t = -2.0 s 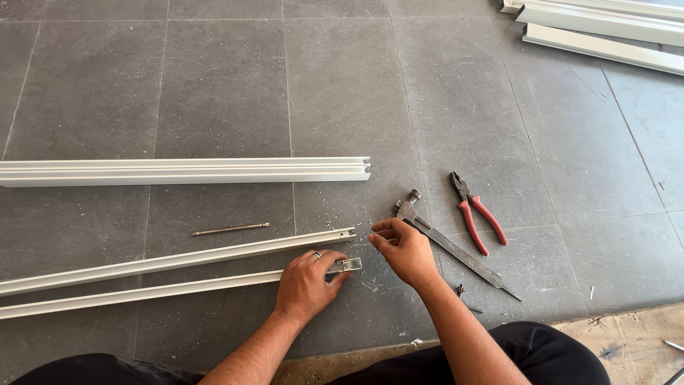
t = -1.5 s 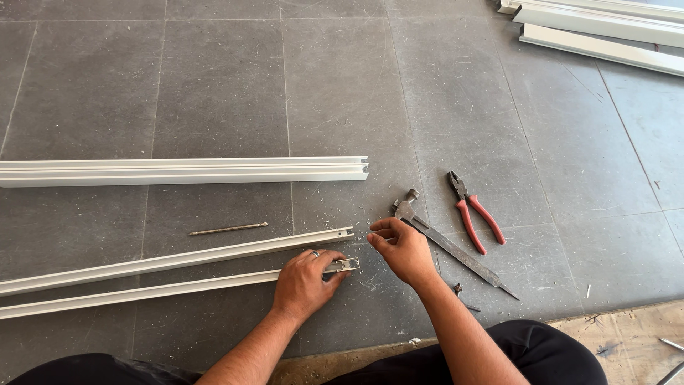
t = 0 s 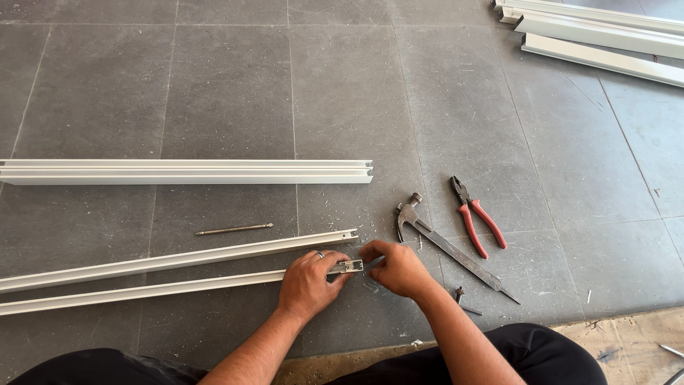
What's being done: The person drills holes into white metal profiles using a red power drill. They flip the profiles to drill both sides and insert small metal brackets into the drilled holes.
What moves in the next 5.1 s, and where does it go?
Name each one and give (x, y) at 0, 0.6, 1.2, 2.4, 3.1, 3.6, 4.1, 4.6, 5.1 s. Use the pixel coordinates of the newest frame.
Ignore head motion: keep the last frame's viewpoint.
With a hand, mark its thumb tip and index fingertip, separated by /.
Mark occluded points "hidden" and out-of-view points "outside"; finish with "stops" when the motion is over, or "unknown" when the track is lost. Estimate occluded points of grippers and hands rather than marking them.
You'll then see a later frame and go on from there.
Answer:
long white metal profile: (180, 289) (176, 298) (194, 295) stops
small metal bracket: (352, 266) (344, 257) (361, 277) (363, 280) (357, 282) (353, 283) (352, 283) (358, 280) (365, 281)
thin drill bit: (372, 262) (379, 258) (387, 253) (386, 252) (365, 271) (366, 269) (366, 267) (367, 265) (373, 247)
left hand: (351, 277)/(344, 260) (347, 271)/(338, 254) (360, 289)/(355, 272) (362, 291)/(355, 276) (360, 292)/(354, 275) (359, 291)/(353, 274) (358, 292)/(355, 276) (362, 292)/(355, 276) (364, 291)/(357, 275)
right hand: (374, 273)/(363, 253) (362, 266)/(365, 269) (372, 250)/(380, 259) (372, 250)/(380, 255) (365, 277)/(363, 271) (363, 282)/(366, 277) (362, 285)/(369, 279) (375, 269)/(378, 268) (380, 250)/(387, 251)

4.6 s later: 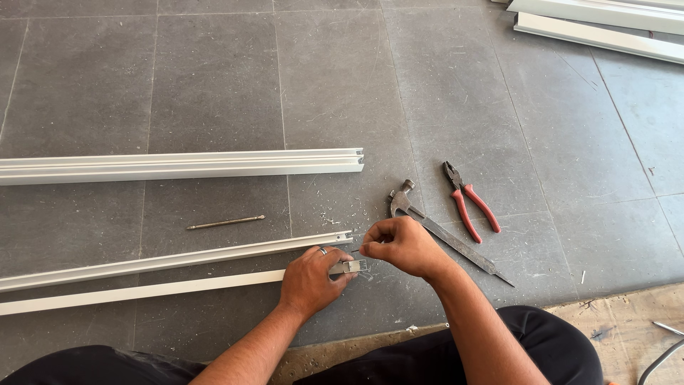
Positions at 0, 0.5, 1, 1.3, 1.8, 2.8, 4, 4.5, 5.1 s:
thin drill bit: (357, 250) (363, 232) (357, 227) (353, 228) (353, 230) (360, 225) (351, 233) hidden hidden
right hand: (365, 254)/(369, 253) (370, 235)/(377, 235) (363, 230)/(365, 226) (360, 230)/(362, 227) (359, 233)/(362, 230) (363, 219)/(364, 213) (364, 236)/(358, 233) (364, 256)/(359, 254) (364, 257)/(360, 251)

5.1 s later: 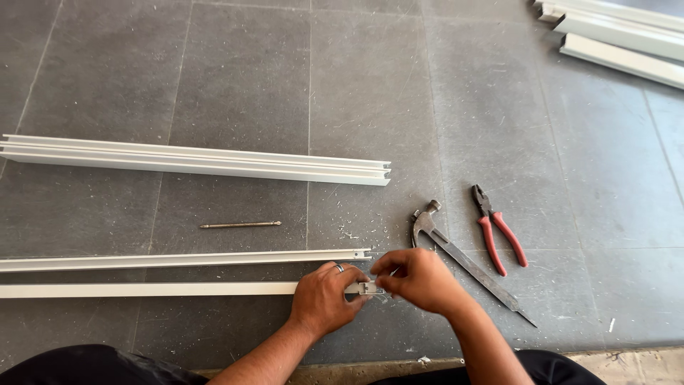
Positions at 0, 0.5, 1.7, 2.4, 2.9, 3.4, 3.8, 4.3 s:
long white metal profile: (192, 290) (192, 290) (180, 292) (173, 279) (172, 269) (179, 270) stops
long white metal profile: (190, 259) (190, 259) (190, 259) (174, 268) (171, 259) (179, 258) stops
small metal bracket: (369, 288) (358, 289) (420, 268) (420, 268) hidden hidden hidden hidden
left hand: (367, 299)/(361, 284) (364, 299)/(362, 284) (337, 270)/(322, 245) (324, 290)/(323, 249) (321, 269)/(329, 237) stops
right hand: (381, 283)/(377, 275) (367, 294)/(376, 291) (368, 283)/(377, 273) (373, 285)/(367, 256) (364, 267)/(371, 236) stops

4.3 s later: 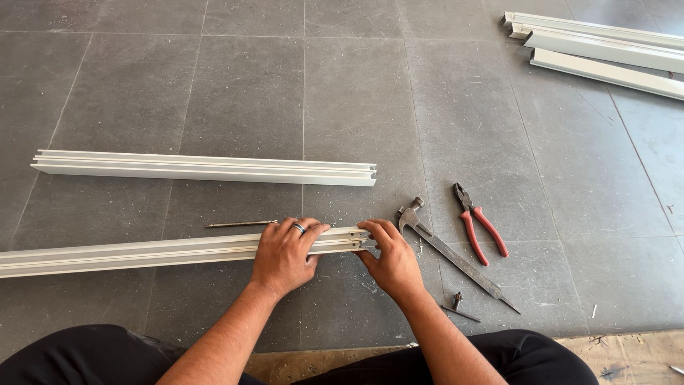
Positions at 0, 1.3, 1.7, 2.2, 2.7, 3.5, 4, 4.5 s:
right hand: (356, 253)/(361, 225) (355, 253)/(359, 225) (355, 253)/(359, 225) (352, 259)/(360, 233) (368, 240)/(368, 244) (359, 254)/(367, 220) (365, 250)/(367, 221) (369, 251)/(369, 223)

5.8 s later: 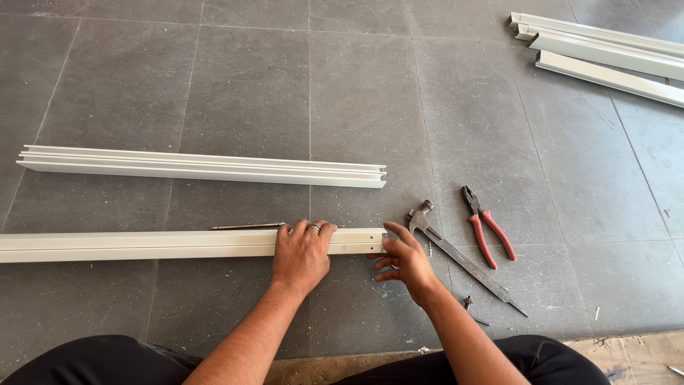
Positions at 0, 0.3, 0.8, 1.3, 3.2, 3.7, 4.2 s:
long white metal profile: (191, 251) (191, 259) (190, 277) (191, 282) (208, 264) stops
long white metal profile: (191, 238) (192, 241) (190, 267) (191, 273) (207, 255) stops
left hand: (320, 252)/(329, 227) (319, 262)/(331, 225) (325, 271)/(326, 244) (345, 277)/(331, 248) (349, 269)/(339, 238) (344, 272)/(332, 240) (351, 276)/(340, 242)
right hand: (384, 241)/(382, 228) (376, 245)/(380, 236) (375, 274)/(373, 251) (383, 273)/(378, 245) outside unknown

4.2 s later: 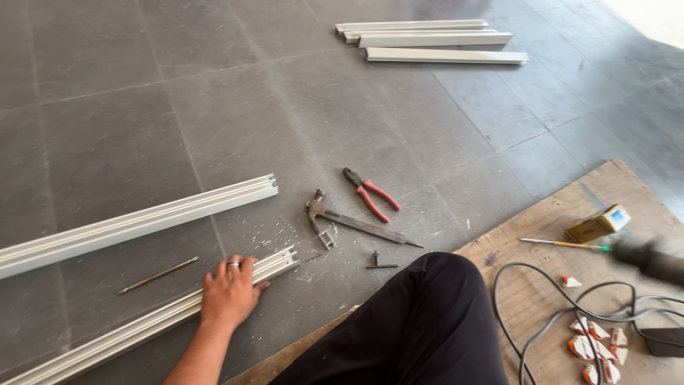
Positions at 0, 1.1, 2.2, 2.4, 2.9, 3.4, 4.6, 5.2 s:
red power drill: hidden (336, 242) (265, 351) (270, 356) (272, 351) (272, 352) (270, 354) (269, 357)
left hand: (268, 285)/(250, 259) (265, 288)/(246, 263) (235, 272)/(240, 298) (245, 281)/(243, 299) (248, 286)/(243, 300) (202, 271)/(232, 277) (204, 263)/(230, 277) (201, 263)/(228, 276)

